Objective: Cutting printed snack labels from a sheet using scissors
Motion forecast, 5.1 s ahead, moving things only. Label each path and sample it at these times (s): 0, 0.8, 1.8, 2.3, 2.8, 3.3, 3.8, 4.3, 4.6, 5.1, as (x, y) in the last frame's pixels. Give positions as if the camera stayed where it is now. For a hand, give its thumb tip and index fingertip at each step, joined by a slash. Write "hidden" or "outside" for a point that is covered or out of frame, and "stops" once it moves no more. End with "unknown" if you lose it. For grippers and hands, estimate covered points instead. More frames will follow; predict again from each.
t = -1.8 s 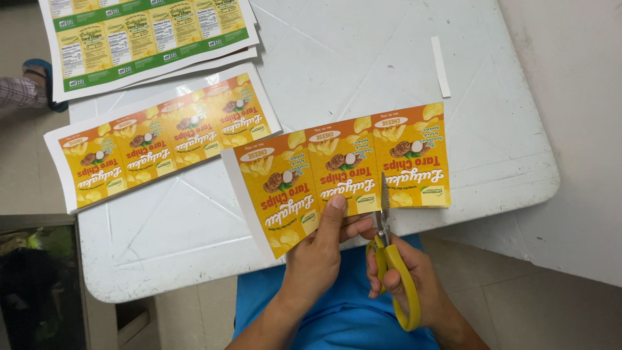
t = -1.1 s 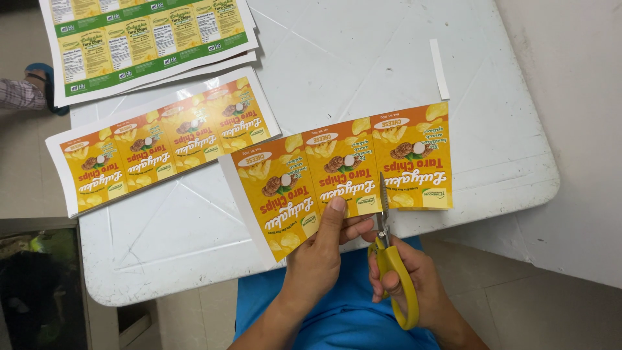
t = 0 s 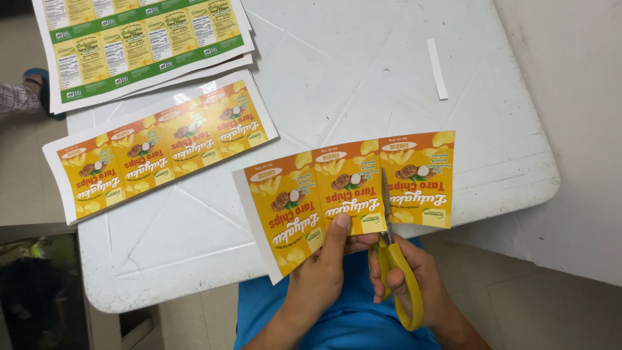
yellow-handled scissors: (392, 249) (388, 249) (393, 249) (399, 247) (398, 245) (412, 231) (426, 245) (383, 267) (384, 261) (387, 262)
yellow label strip with white end margin: (345, 194) (343, 195) (343, 208) (335, 212) (335, 213) (321, 224) (329, 172) (363, 163) (363, 172) (364, 173)
left hand: (343, 219)/(361, 219) (343, 220)/(358, 219) (346, 232)/(366, 239) (347, 237)/(371, 251) (348, 234)/(371, 253) (347, 245)/(358, 252) (322, 204)/(323, 197) (348, 198)/(350, 192) (353, 204)/(358, 205) (354, 206)/(361, 207)
right hand: (393, 276)/(369, 262) (388, 277)/(375, 270) (391, 275)/(366, 255) (401, 273)/(366, 249) (393, 266)/(365, 245) (382, 251)/(386, 220) (426, 273)/(400, 236) (396, 302)/(357, 255) (396, 293)/(360, 266) (399, 293)/(362, 268)

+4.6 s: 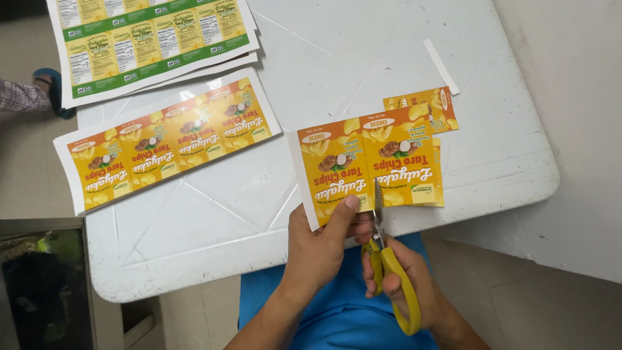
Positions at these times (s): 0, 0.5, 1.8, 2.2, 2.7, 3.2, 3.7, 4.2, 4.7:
yellow-handled scissors: (383, 253) (385, 253) (383, 252) (382, 251) (381, 248) (387, 247) (389, 248) (387, 247) (395, 244)
yellow label strip with white end margin: (363, 165) (364, 166) (366, 166) (366, 168) (365, 167) (375, 185) (376, 185) (373, 184) (378, 196)
left hand: (353, 196)/(358, 198) (354, 198)/(361, 200) (345, 201)/(351, 193) (337, 196)/(345, 189) (337, 194)/(345, 187) (345, 209)/(354, 205) (347, 212)/(357, 207) (346, 211)/(357, 207) (353, 221)/(363, 224)
right hand: (394, 282)/(360, 259) (396, 282)/(361, 260) (389, 278)/(357, 240) (387, 276)/(357, 241) (381, 276)/(358, 240) (392, 274)/(369, 266) (391, 277)/(371, 269) (387, 277)/(367, 258) (398, 271)/(368, 253)

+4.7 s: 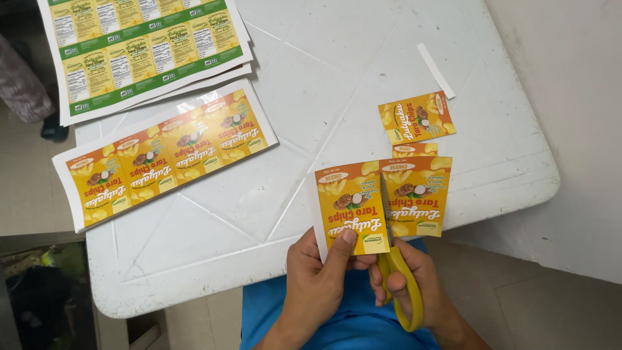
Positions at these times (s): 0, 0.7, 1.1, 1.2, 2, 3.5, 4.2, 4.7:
yellow-handled scissors: (393, 253) (392, 252) (395, 252) (396, 253) (392, 248) (378, 273) (378, 266) (378, 265)
yellow label strip with white end margin: (374, 204) (374, 204) (362, 210) (360, 214) (350, 215) (320, 173) (325, 185) (324, 185)
left hand: (349, 230)/(361, 232) (350, 230)/(361, 230) (351, 233)/(361, 234) (353, 236)/(363, 239) (350, 231)/(359, 233) (312, 192)/(320, 180) (317, 202)/(324, 188) (316, 203)/(324, 190)
right hand: (397, 281)/(367, 261) (391, 281)/(366, 257) (396, 281)/(367, 257) (398, 279)/(367, 258) (384, 265)/(363, 251) (391, 306)/(353, 262) (391, 298)/(351, 258) (390, 297)/(351, 257)

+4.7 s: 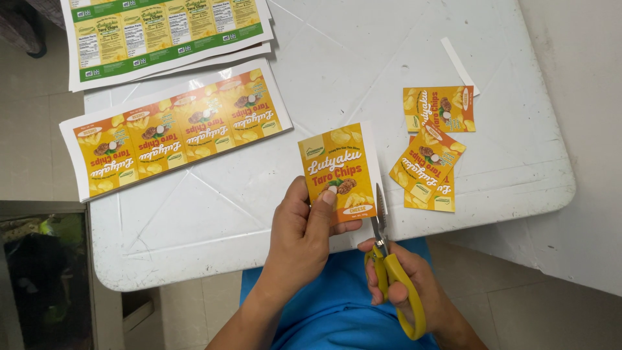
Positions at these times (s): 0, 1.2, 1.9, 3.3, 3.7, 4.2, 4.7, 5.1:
yellow label strip with white end margin: (340, 174) (341, 176) (341, 174) (352, 187) (352, 187) (352, 187) (359, 200) (360, 202)
left hand: (331, 191)/(339, 179) (333, 192)/(340, 178) (334, 192)/(343, 178) (352, 204)/(360, 194) (352, 203)/(360, 193) (352, 204)/(361, 194) (358, 217)/(367, 206) (360, 221)/(366, 209)
right hand: (399, 292)/(358, 249) (393, 289)/(362, 248) (386, 284)/(363, 247) (395, 285)/(367, 264) (391, 284)/(361, 246) (379, 280)/(361, 242) (398, 286)/(377, 275) (396, 283)/(378, 272)

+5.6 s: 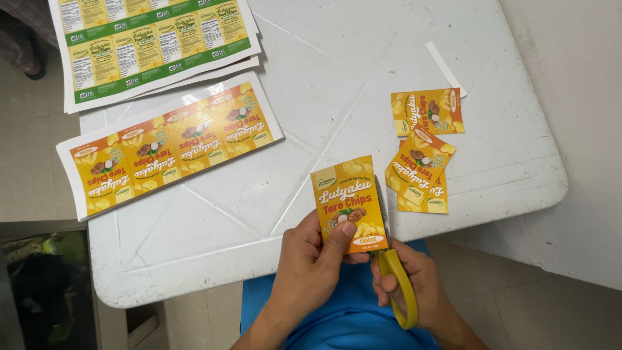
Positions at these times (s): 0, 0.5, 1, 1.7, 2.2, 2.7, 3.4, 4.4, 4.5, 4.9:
yellow-handled scissors: (388, 255) (387, 255) (393, 254) (395, 252) (387, 238) (457, 244) (500, 214) (467, 244) (471, 242) (479, 188)
yellow label strip with white end margin: (350, 205) (348, 206) (355, 215) (358, 219) (339, 206) (426, 110) (509, 5) stops
single yellow taro chips label: (425, 196) (425, 196) (425, 196) (425, 196) (425, 196) (425, 196) (496, 74) (528, 79) stops
single yellow taro chips label: (428, 112) (428, 112) (428, 112) (428, 112) (428, 112) (428, 112) (456, 12) (484, 8) stops
single yellow taro chips label: (420, 164) (420, 164) (420, 164) (420, 164) (420, 164) (420, 164) (488, 58) (532, 47) stops
thin white paper offcut: hidden hidden hidden hidden (395, 98) (395, 98) (446, 23) (456, 59) stops
white-bordered strip of four yellow labels: (170, 146) (170, 146) (170, 146) (170, 146) (170, 146) (170, 146) (170, 146) (200, 138) (197, 140) (298, 187)
left hand: (351, 223)/(358, 212) (350, 223)/(357, 215) (355, 231)/(361, 225) (357, 236)/(362, 228) (340, 221)/(347, 214) (403, 146)/(380, 155) (467, 98)/(442, 87) (119, 160)/(92, 163) (94, 163)/(78, 165) (166, 208)/(150, 204)
right hand: (387, 282)/(376, 274) (386, 283)/(371, 273) (391, 282)/(373, 271) (393, 281)/(374, 268) (400, 257)/(378, 268) (484, 266)/(427, 242) (512, 230)/(462, 210) (465, 260)/(442, 239) (467, 257)/(445, 237) (473, 216)/(442, 186)

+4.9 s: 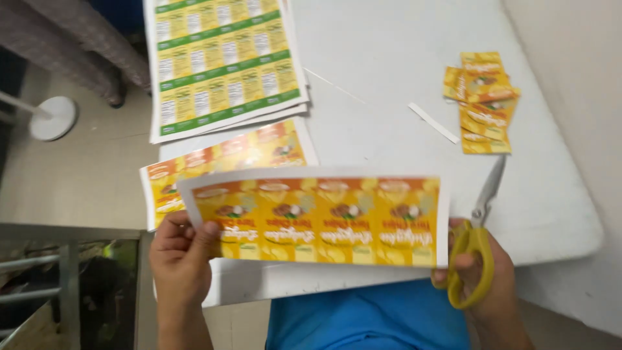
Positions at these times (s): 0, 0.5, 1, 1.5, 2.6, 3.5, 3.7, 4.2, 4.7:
yellow-handled scissors: (473, 233) (519, 235) (460, 299) (465, 287) (462, 288) stops
white-bordered strip of four yellow labels: (316, 218) (362, 225) (312, 193) (317, 205) (316, 206) (317, 207) (317, 207) (318, 214) (317, 213)
left hand: (210, 225)/(199, 220) (365, 240)/(359, 226) (346, 212)/(320, 187) (353, 220)/(331, 197) (353, 224)/(330, 199) (353, 226)/(331, 202) (353, 227)/(329, 202) (355, 233)/(333, 210) (356, 232)/(332, 208)
right hand: (463, 258)/(444, 229) (470, 251)/(486, 242) (477, 338)/(433, 280) (477, 323)/(435, 268) (472, 323)/(433, 271) (453, 315)/(434, 274) (454, 315)/(434, 275) (473, 318)/(434, 272) (452, 309)/(434, 272)

